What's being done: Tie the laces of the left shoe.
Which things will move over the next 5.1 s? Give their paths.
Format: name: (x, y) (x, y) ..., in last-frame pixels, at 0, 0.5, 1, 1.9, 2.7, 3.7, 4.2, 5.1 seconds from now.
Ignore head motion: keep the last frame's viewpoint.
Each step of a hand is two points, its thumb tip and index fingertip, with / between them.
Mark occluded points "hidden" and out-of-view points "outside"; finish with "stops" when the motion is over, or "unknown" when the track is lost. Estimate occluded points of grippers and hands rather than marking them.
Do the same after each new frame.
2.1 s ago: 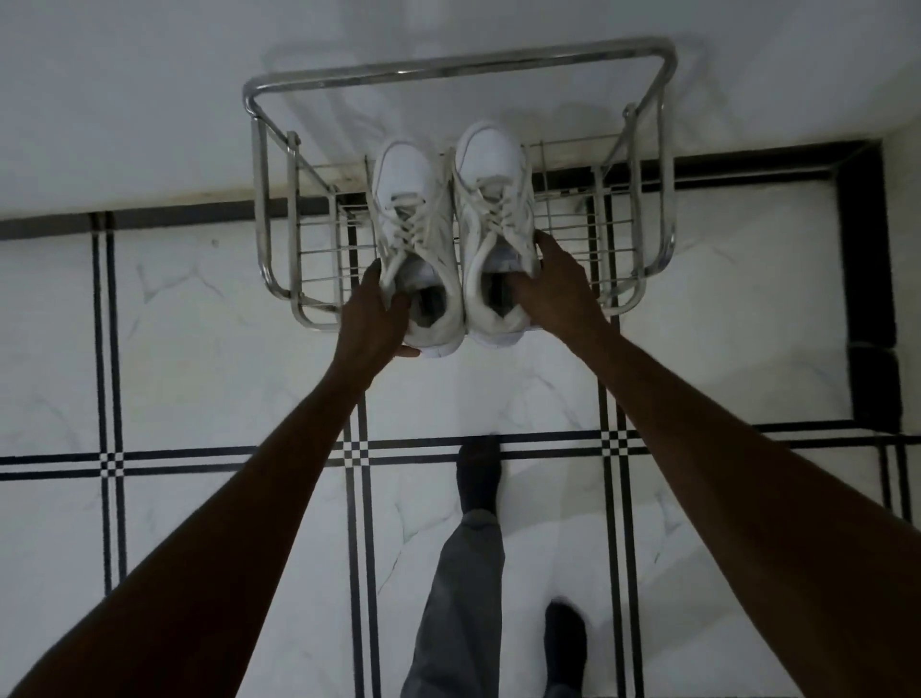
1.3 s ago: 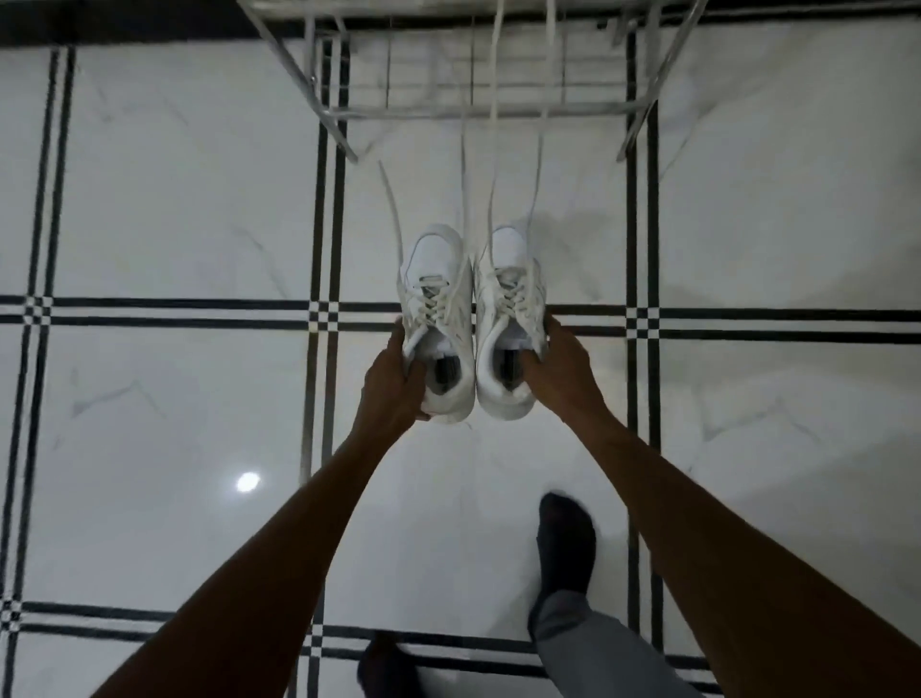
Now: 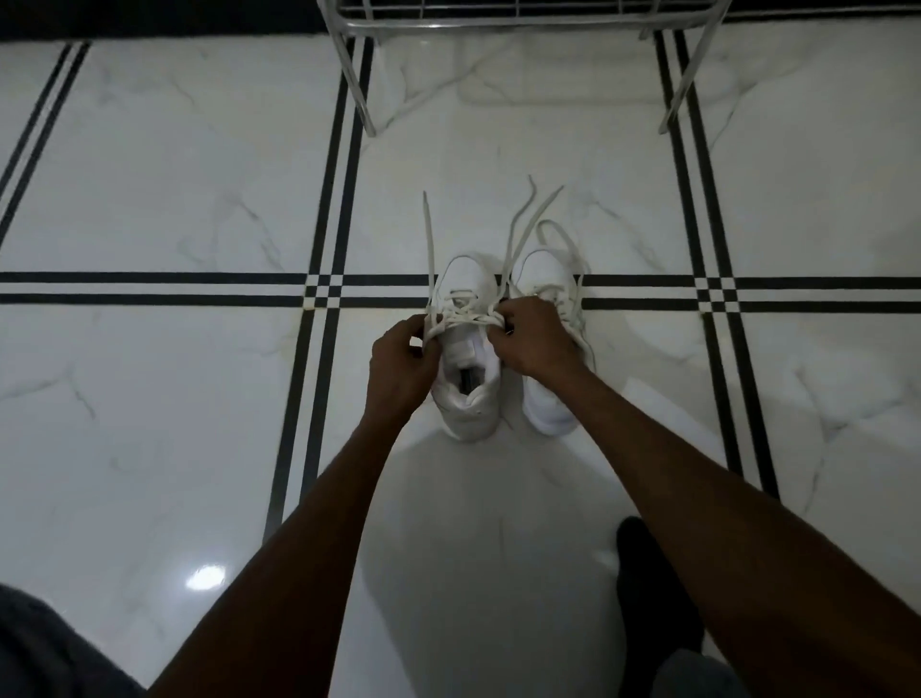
white lace-up sneaker (left shoe): (466, 345) (462, 351) (459, 354) (459, 363) stops
left hand: (436, 334)/(438, 327) (453, 337)/(441, 324) (430, 336)/(422, 325) (426, 333)/(422, 334) (421, 286)/(436, 327) (337, 368)/(318, 372) (437, 351)/(439, 351) (404, 359)/(425, 349)
right hand: (499, 333)/(508, 347) (468, 341)/(481, 338) (491, 307)/(490, 301) (478, 322)/(485, 322) (428, 313)/(452, 332) (550, 294)/(556, 313) (481, 341)/(478, 347) (493, 347)/(487, 354)

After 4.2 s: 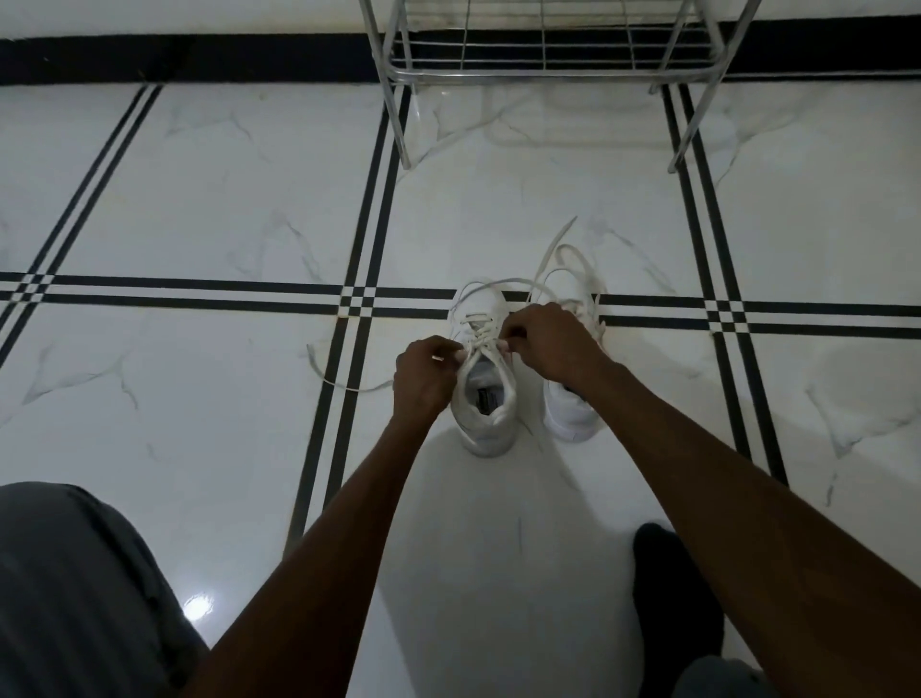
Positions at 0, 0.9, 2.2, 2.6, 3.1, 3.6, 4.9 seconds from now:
left hand: (464, 354)/(465, 355) (433, 360)/(453, 352) (456, 301)/(466, 307) (464, 321)/(472, 304) (471, 331)/(444, 260) (459, 331)/(453, 302) (392, 375)/(400, 370)
right hand: (505, 345)/(502, 352) (516, 352)/(510, 358) (487, 297)/(470, 294) (478, 331)/(487, 312) (470, 311)/(471, 323) (483, 342)/(479, 335) (556, 333)/(553, 331)

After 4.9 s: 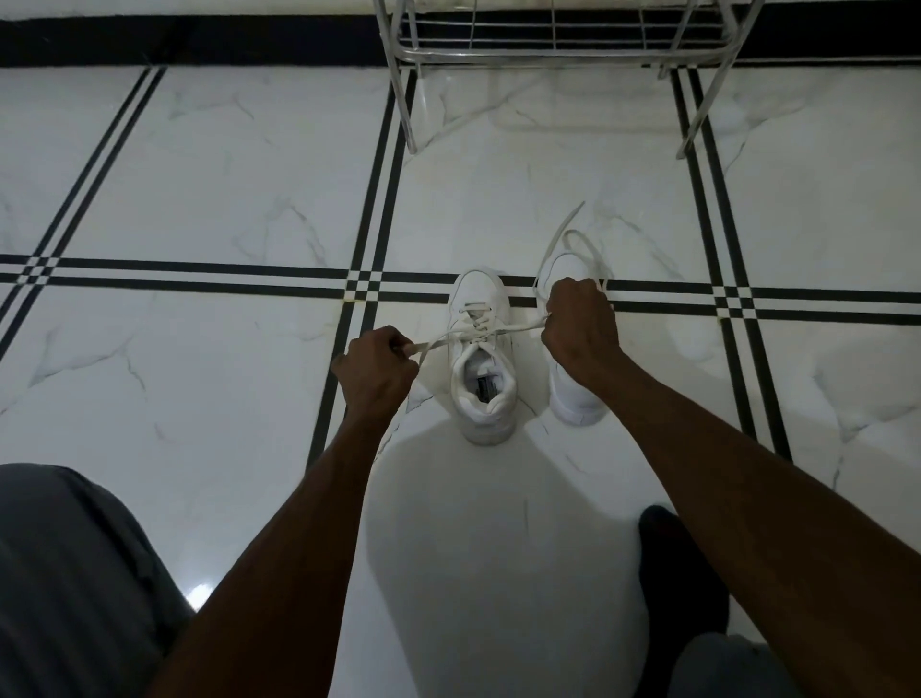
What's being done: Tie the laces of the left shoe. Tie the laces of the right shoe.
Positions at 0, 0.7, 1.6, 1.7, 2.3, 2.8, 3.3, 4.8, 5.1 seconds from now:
white lace-up sneaker (left shoe): (482, 355) (480, 354) (479, 354) (480, 354) (466, 352) (447, 331) stops
left hand: (400, 356)/(407, 352) (453, 336)/(454, 324) (443, 336)/(451, 334) (440, 339)/(449, 340) (432, 326)/(434, 337) (523, 295)/(517, 321) (575, 320)/(579, 316) (586, 268)/(577, 292) (565, 294)/(565, 283)
right hand: (564, 315)/(561, 313) (504, 353)/(515, 340) (516, 342)/(501, 340) (517, 339)/(516, 343) (497, 357)/(498, 348) (602, 269)/(603, 287) (586, 311)/(595, 309) (593, 301)/(595, 294) (592, 291)/(601, 282)

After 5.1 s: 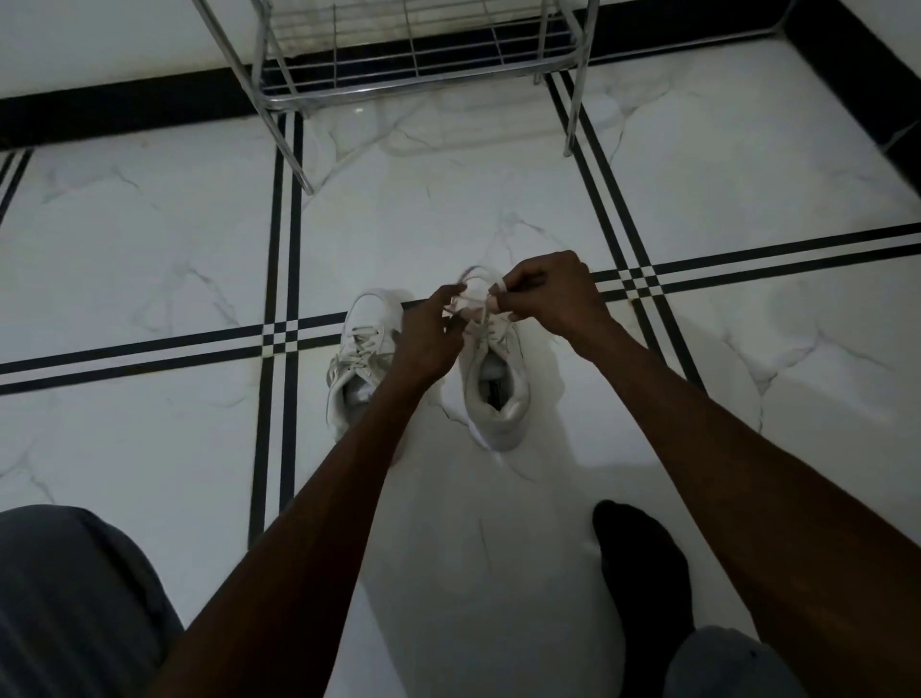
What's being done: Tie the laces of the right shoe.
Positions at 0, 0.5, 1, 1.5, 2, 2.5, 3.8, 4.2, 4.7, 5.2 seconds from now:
left hand: (470, 312)/(470, 300) (380, 352)/(376, 334) (435, 351)/(459, 345) (453, 334)/(458, 354) (453, 300)/(472, 307) (472, 316)/(464, 309) (444, 323)/(456, 322) (417, 361)/(429, 353) (461, 362)/(481, 315) (415, 378)/(432, 372)
right hand: (491, 305)/(499, 294) (531, 323)/(552, 349) (519, 334)/(509, 332) (518, 334)/(518, 347) (511, 298)/(490, 290) (490, 312)/(488, 307) (524, 317)/(534, 317) (548, 337)/(559, 344) (514, 346)/(497, 325) (549, 345)/(535, 349)

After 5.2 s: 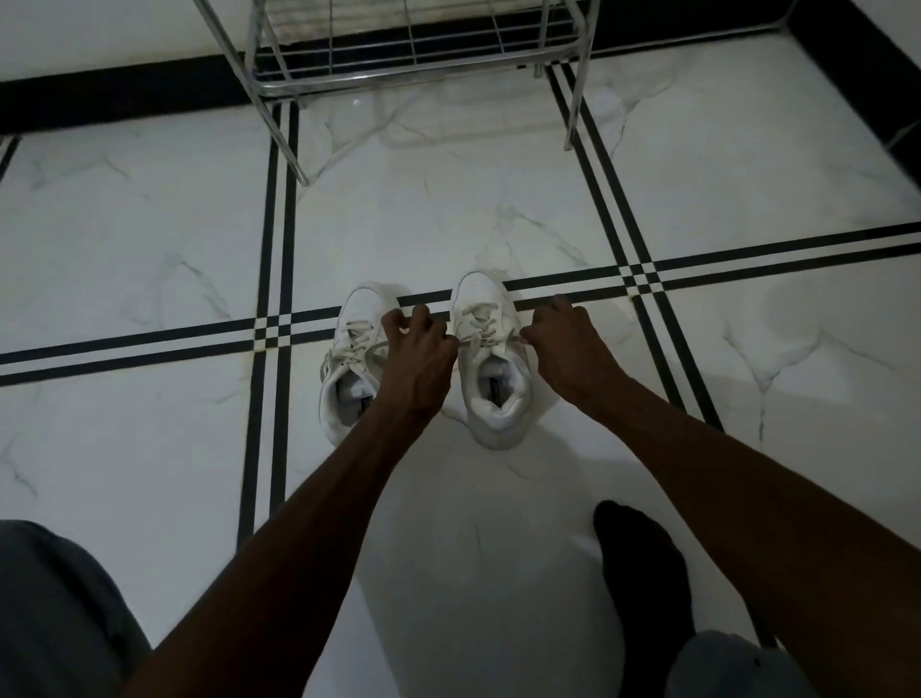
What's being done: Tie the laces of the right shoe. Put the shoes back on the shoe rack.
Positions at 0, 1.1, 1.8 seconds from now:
white lace-up sneaker (left shoe): (358, 367) (393, 300) outside
white lace-up sneaker (right shoe): (489, 360) (466, 302) outside
left hand: (410, 373)/(428, 368) (378, 329)/(369, 312) outside
right hand: (548, 341)/(533, 345) (476, 329)/(489, 297) outside

